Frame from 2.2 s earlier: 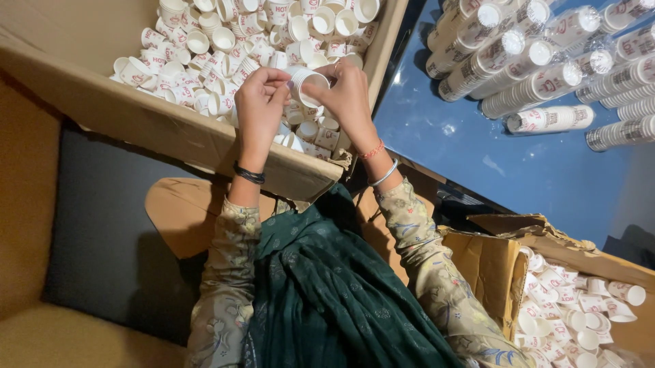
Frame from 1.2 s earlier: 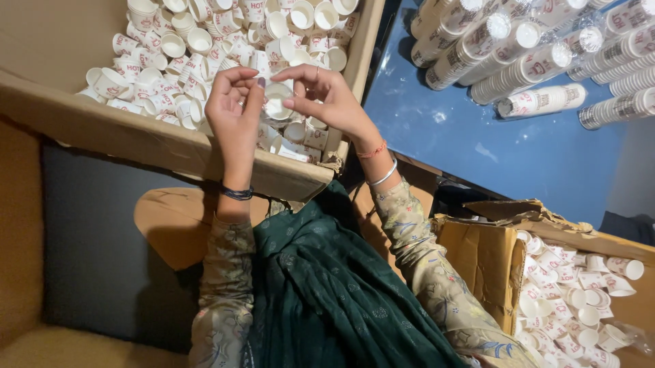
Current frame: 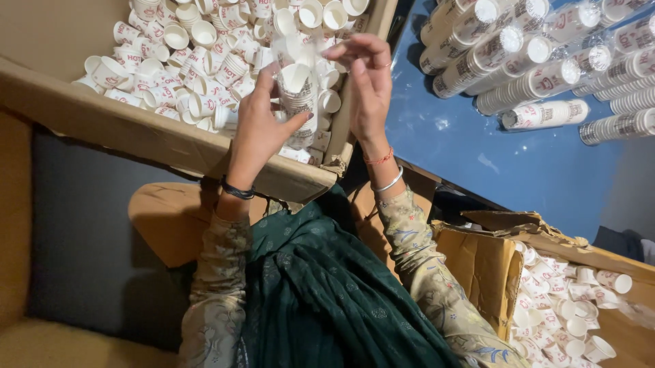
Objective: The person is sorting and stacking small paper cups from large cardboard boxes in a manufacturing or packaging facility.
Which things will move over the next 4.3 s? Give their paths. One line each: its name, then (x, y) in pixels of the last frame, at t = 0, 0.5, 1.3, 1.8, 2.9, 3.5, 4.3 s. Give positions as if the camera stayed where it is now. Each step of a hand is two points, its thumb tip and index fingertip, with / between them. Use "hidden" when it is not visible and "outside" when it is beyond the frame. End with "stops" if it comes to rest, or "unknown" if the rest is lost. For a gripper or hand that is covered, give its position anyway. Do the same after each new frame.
plastic-wrapped stack of paper cups: (297, 97) (299, 104) (279, 79) (293, 86) (494, 95) (486, 96) (486, 96)
left hand: (311, 116)/(284, 65) (307, 115)/(287, 74) (264, 90)/(240, 78) (240, 90)/(240, 75) (291, 106)/(297, 100) (291, 106)/(295, 99) (290, 111)/(294, 104)
right hand: (356, 63)/(352, 37) (326, 93)/(317, 61) (297, 101)/(321, 44) (309, 122)/(370, 71) (456, 108)/(493, 112) (431, 116)/(431, 131) (313, 154)/(320, 167)

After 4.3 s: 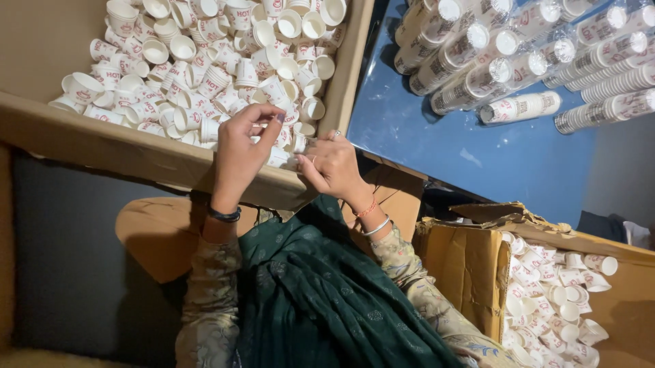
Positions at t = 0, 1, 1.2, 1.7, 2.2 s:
large cardboard box of loose cups: (179, 90) (222, 101) (225, 105) (235, 109) (233, 111)

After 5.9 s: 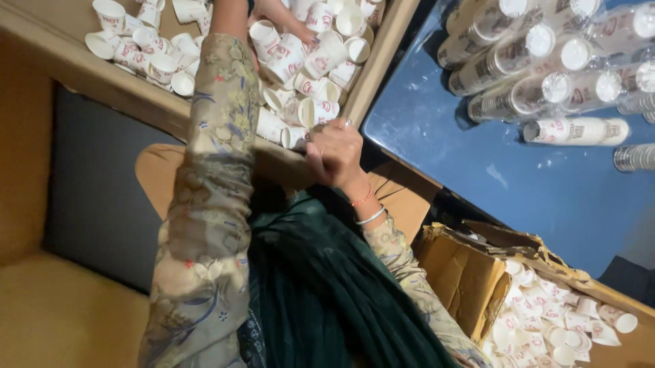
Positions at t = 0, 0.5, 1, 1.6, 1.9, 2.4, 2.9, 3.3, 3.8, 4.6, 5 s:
large cardboard box of loose cups: (220, 61) (206, 87) (201, 101) stops
stack of nested paper cups: hidden hidden hidden hidden hidden (260, 77) (272, 106) (271, 96) (267, 103) (272, 106) (279, 108)
short stack of paper cups: hidden hidden hidden (342, 80) (352, 81) (324, 94) (314, 111) (323, 100) (313, 108) (317, 105) (325, 91)
right hand: (311, 142)/(319, 158) (306, 131)/(314, 145) (271, 50)/(278, 41) (345, 61)/(347, 58) (369, 81)/(375, 64) (342, 87)/(337, 79) (329, 98)/(317, 92) (337, 88)/(337, 82) (329, 94)/(321, 87) (333, 96)/(314, 87) (338, 87)/(325, 77)

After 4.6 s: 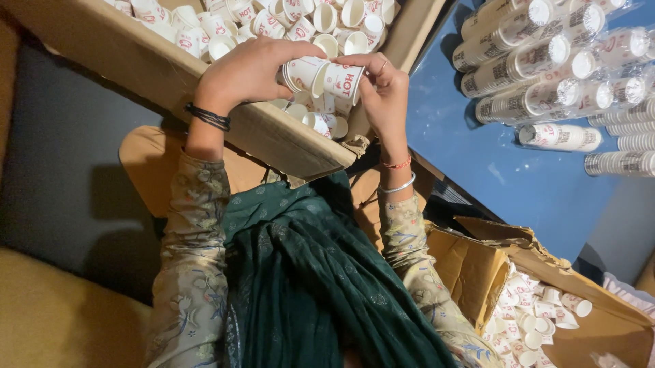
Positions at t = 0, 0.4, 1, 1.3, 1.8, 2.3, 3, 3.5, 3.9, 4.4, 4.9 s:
stack of nested paper cups: (299, 76) (301, 82) (302, 83) (308, 89) (288, 49) (294, 73) (299, 84) (299, 79) (309, 63) (308, 59) (296, 43)
short stack of paper cups: (343, 81) (355, 66) (331, 80) hidden hidden hidden hidden hidden hidden hidden hidden
few nested white paper cups: hidden hidden hidden hidden (333, 105) (337, 63) (334, 67) (326, 61) hidden hidden hidden
white paper cup with red print: hidden hidden hidden hidden hidden hidden hidden hidden hidden (322, 117) (349, 49)
left hand: (292, 96)/(321, 49) (289, 105)/(310, 64) (291, 106)/(319, 54) (292, 110)/(321, 49) (295, 71)/(296, 33) (287, 97)/(296, 62) (289, 111)/(318, 53) (300, 107)/(321, 40) (304, 98)/(327, 32) (307, 92)/(323, 35) (286, 57)/(288, 14)
right hand: (358, 74)/(343, 62) (368, 65)/(357, 51) (345, 73)/(338, 55) (332, 81)/(322, 49) (341, 114)/(336, 103) (348, 79)/(356, 77) (340, 87)/(354, 83) (350, 80)/(349, 72) (326, 109)/(324, 79) (339, 139)/(316, 114) (346, 65)/(360, 36)

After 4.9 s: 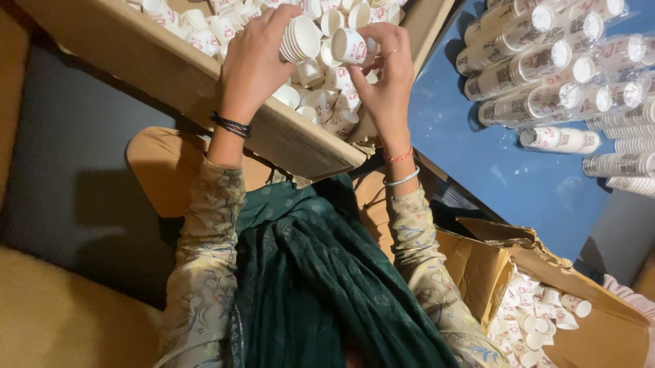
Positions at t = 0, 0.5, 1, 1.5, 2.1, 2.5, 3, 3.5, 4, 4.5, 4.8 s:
stack of nested paper cups: (299, 40) (312, 63) (310, 32) (308, 31) (307, 38) (311, 47) (307, 54) (307, 58) (310, 57) (313, 63) (313, 66)
white paper cup with red print: (351, 47) (323, 54) hidden hidden hidden hidden hidden hidden hidden hidden hidden
white paper cup with red print: hidden hidden (333, 112) (338, 81) (337, 80) (343, 41) hidden hidden hidden hidden hidden
left hand: (289, 54)/(292, 11) (304, 93)/(330, 22) (314, 60)/(303, 6) (306, 51)/(295, 9) (296, 57)/(292, 33) (288, 66)/(285, 61) (302, 69)/(306, 31) (299, 73)/(292, 50) (307, 80)/(318, 28) (304, 83)/(317, 37) (295, 83)/(320, 50)
right hand: (348, 63)/(362, 34) (339, 75)/(321, 40) (340, 124)/(344, 112) (343, 93)/(343, 79) (340, 100)/(338, 88) (340, 62)/(351, 24) (335, 74)/(304, 26) (324, 75)/(301, 28) (337, 62)/(328, 23) (350, 114)/(348, 110) (354, 92)/(353, 88)

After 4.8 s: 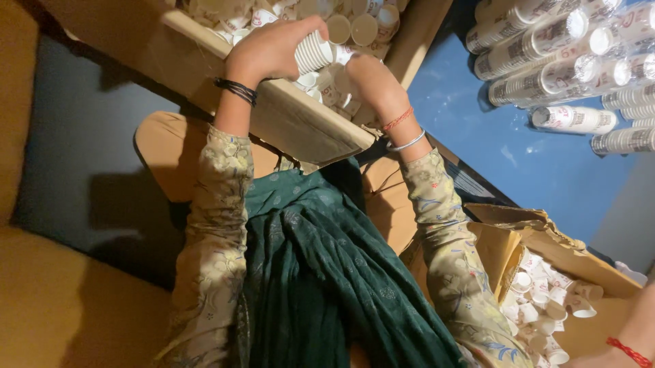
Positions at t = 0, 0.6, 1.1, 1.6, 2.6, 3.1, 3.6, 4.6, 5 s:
stack of nested paper cups: (313, 52) (310, 50) (342, 62) (336, 60) (339, 54) (335, 44) (330, 45) (324, 40) (324, 36)
white paper cup with red print: (344, 55) (337, 24) (354, 57) hidden hidden hidden hidden hidden hidden
white paper cup with red print: hidden hidden hidden hidden hidden hidden (293, 9) (359, 36) (374, 14)
left hand: (294, 71)/(319, 35) (304, 61)/(321, 3) (337, 91)/(350, 28) (331, 86)/(340, 32) (325, 81)/(336, 9) (331, 73)/(331, 14) (329, 75)/(324, 21) (312, 62)/(338, 5) (313, 58)/outside
right hand: (357, 79)/(356, 75) (346, 45)/(349, 39) (386, 58)/(386, 45) (356, 64)/(357, 59) (376, 20)/(380, 14) unknown

